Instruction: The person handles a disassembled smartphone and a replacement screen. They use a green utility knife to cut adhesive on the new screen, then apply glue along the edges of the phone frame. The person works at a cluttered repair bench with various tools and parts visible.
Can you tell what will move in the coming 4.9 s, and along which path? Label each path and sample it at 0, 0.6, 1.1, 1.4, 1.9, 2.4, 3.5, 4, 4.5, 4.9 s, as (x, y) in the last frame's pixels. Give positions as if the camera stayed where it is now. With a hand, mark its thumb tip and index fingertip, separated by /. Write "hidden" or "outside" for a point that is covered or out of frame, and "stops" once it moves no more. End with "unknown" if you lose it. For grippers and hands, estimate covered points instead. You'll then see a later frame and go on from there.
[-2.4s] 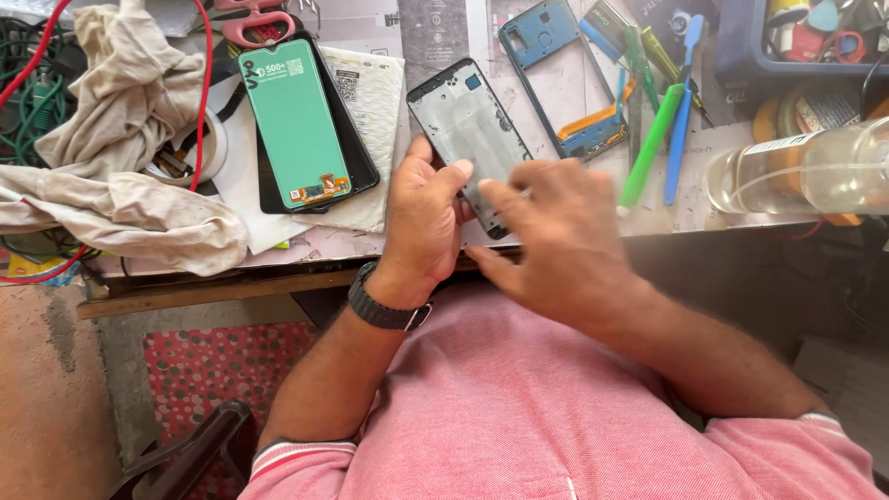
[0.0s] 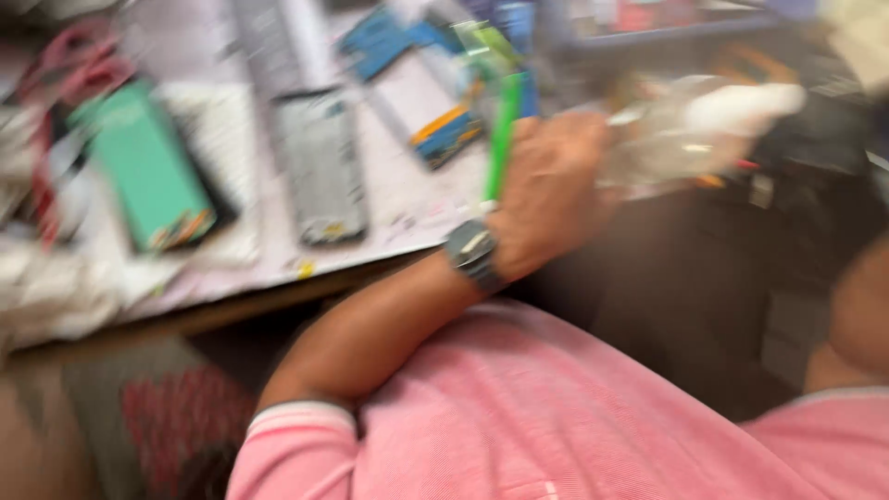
gray phone frame with black rim: (320, 167) (320, 167) (320, 167) (320, 167) (320, 167) (320, 167) (311, 194) (274, 201) (278, 198) (295, 204)
yellow glue tube: hidden (510, 232) (509, 306) (534, 289) (545, 262) (602, 289) (491, 233) (448, 194) (434, 190) (417, 188)
small white glue cap: hidden (387, 259) (416, 274) (433, 283) (451, 261) (460, 179) (448, 188) hidden hidden hidden
left hand: (610, 185)/(596, 142) (408, 261)/(408, 255) (411, 280)/(408, 297) (432, 280)/(423, 289) (451, 256)/(428, 259) (432, 182)/(446, 158) (311, 192)/(282, 190) (231, 201)/(258, 159) (201, 184)/(285, 164) (204, 198)/(293, 169)

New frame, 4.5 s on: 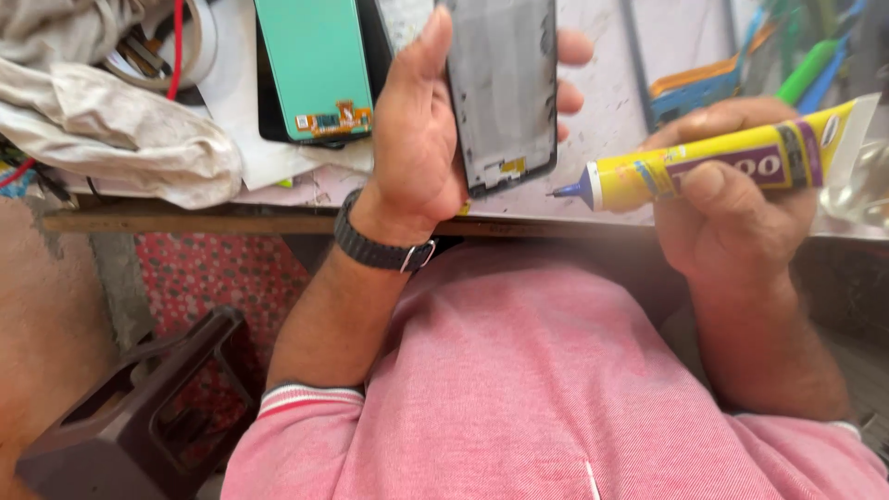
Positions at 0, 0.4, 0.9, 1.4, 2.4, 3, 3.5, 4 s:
gray phone frame with black rim: (503, 76) (509, 91) (518, 95) (511, 63) (525, 53) stops
yellow glue tube: (722, 161) (691, 145) (655, 150) (652, 125) (687, 155) (681, 164) (682, 169) (681, 173)
left hand: (433, 16)/(546, 34) (421, 36)/(536, 44) (434, 36)/(550, 55) (426, 20)/(554, 29) (410, 5)/(558, 8) (405, 13)/(569, 18) (405, 21)/(569, 23) (403, 21)/(568, 24)
right hand: (707, 170)/(708, 138) (698, 141)/(678, 132) (668, 142)/(661, 126) (676, 107)/(649, 109) (703, 147)/(697, 135) (688, 155)/(689, 141) (683, 162)/(684, 145) (681, 166)/(681, 148)

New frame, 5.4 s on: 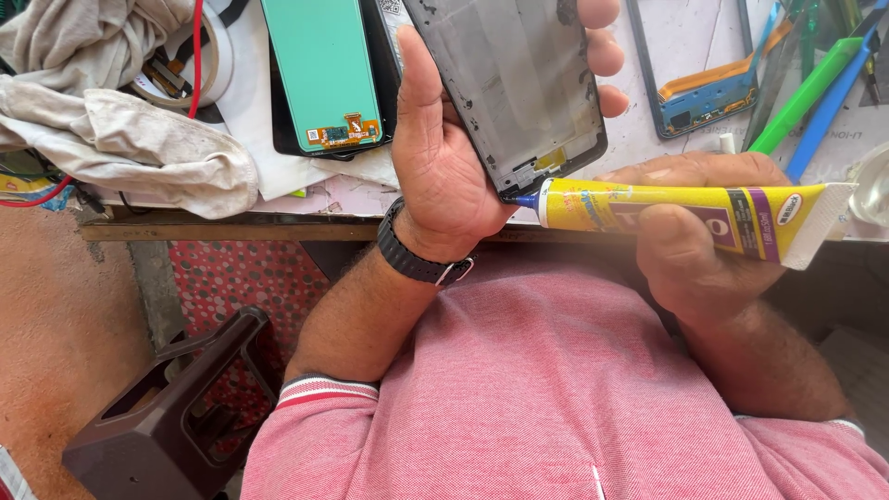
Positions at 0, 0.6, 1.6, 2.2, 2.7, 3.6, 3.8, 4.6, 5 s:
gray phone frame with black rim: (514, 76) (512, 76) (508, 74) (505, 74) (501, 74) (500, 71) (501, 69) (496, 65) (490, 63)
left hand: (388, 43)/(552, 33) (385, 45)/(549, 35) (381, 51)/(552, 43) (381, 58)/(551, 42) (381, 60)/(549, 45) (386, 61)/(548, 41) stops
right hand: (663, 208)/(668, 184) (669, 210)/(673, 180) (663, 213)/(663, 181) (665, 213)/(667, 184) (674, 210)/(682, 184) (676, 208)/(678, 184) (678, 208)/(681, 182) stops

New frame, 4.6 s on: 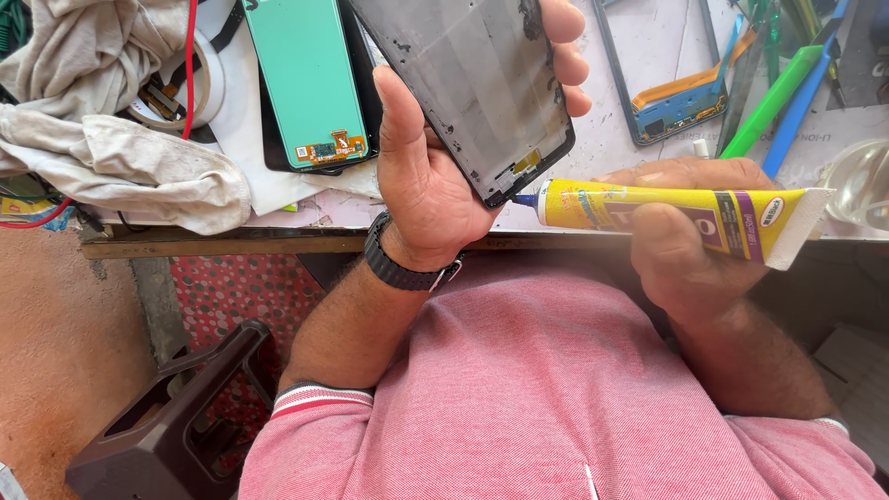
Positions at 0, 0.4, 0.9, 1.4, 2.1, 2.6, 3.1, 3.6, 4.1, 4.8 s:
yellow glue tube: (671, 215) (663, 216) (669, 210) (670, 211) (680, 204) (681, 204) (683, 203) (678, 200) (682, 200) (687, 195)
right hand: (659, 205)/(667, 180) (652, 205)/(659, 179) (658, 201)/(659, 177) (660, 200)/(663, 176) (666, 194)/(678, 175) (667, 193)/(675, 172) (673, 191)/(678, 176) (670, 192)/(677, 176) (673, 188)/(681, 175) (682, 184)/(694, 167)

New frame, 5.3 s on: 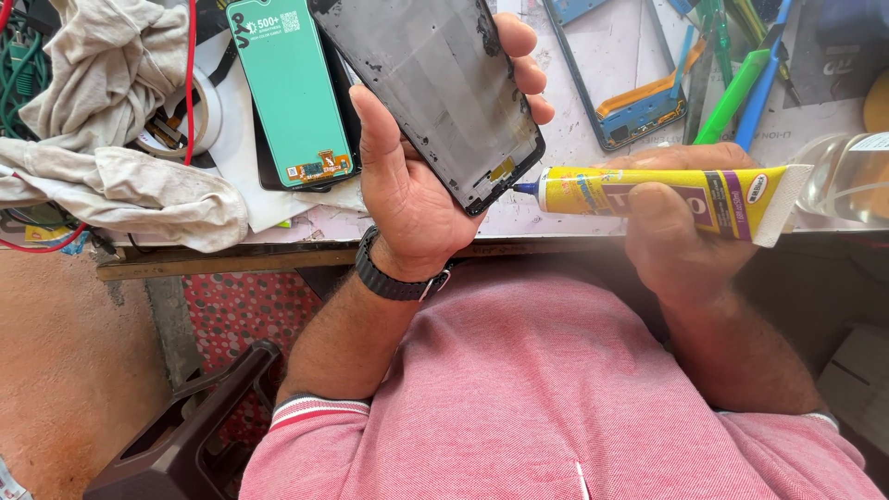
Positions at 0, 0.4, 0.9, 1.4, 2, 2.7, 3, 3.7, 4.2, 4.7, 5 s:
yellow glue tube: (663, 196) (664, 191) (669, 188) (665, 190) (671, 183) (672, 177) (670, 177) (673, 179) (676, 173) (676, 172) (664, 179)
right hand: (655, 185)/(663, 167) (658, 180)/(667, 163) (662, 177)/(674, 162) (657, 178)/(669, 162) (664, 172)/(673, 158) (662, 166)/(676, 149) (661, 168)/(676, 149) (664, 168)/(678, 153) (668, 163)/(678, 148) (669, 162)/(679, 147) (657, 166)/(665, 158)

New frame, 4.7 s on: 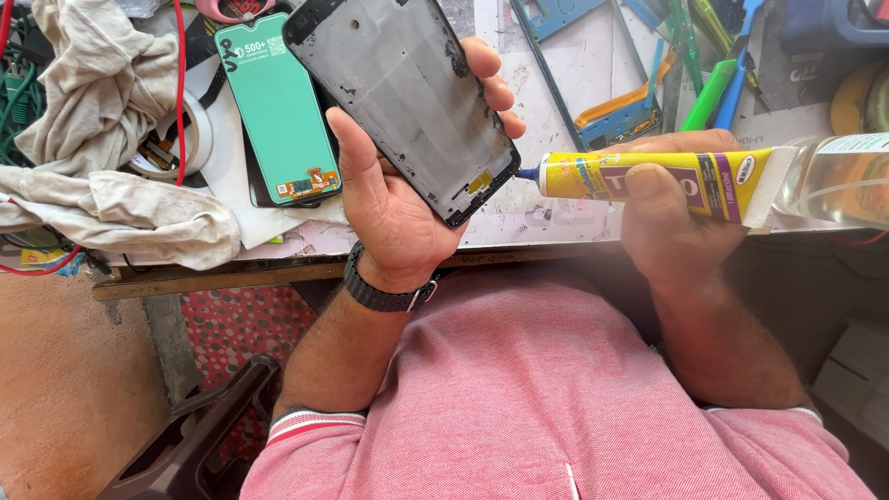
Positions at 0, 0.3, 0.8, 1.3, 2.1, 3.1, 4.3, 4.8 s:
gray phone frame with black rim: (401, 104) (404, 103) (404, 103) (406, 103) (409, 105) (414, 99) (402, 159) (405, 162)
yellow glue tube: (656, 179) (645, 186) (662, 174) (659, 179) (664, 177) (661, 175) (641, 220) (626, 219)
left hand: (321, 121)/(453, 75) (321, 120)/(458, 78) (325, 122)/(455, 76) (328, 122)/(456, 76) (329, 121)/(456, 81) (333, 115)/(459, 75) (322, 153)/(441, 121) unknown
right hand: (649, 170)/(658, 156) (638, 174)/(645, 166) (656, 164)/(666, 151) (651, 170)/(661, 160) (656, 167)/(671, 152) (653, 163)/(662, 154) (635, 213)/(637, 198) (617, 213)/(620, 198)

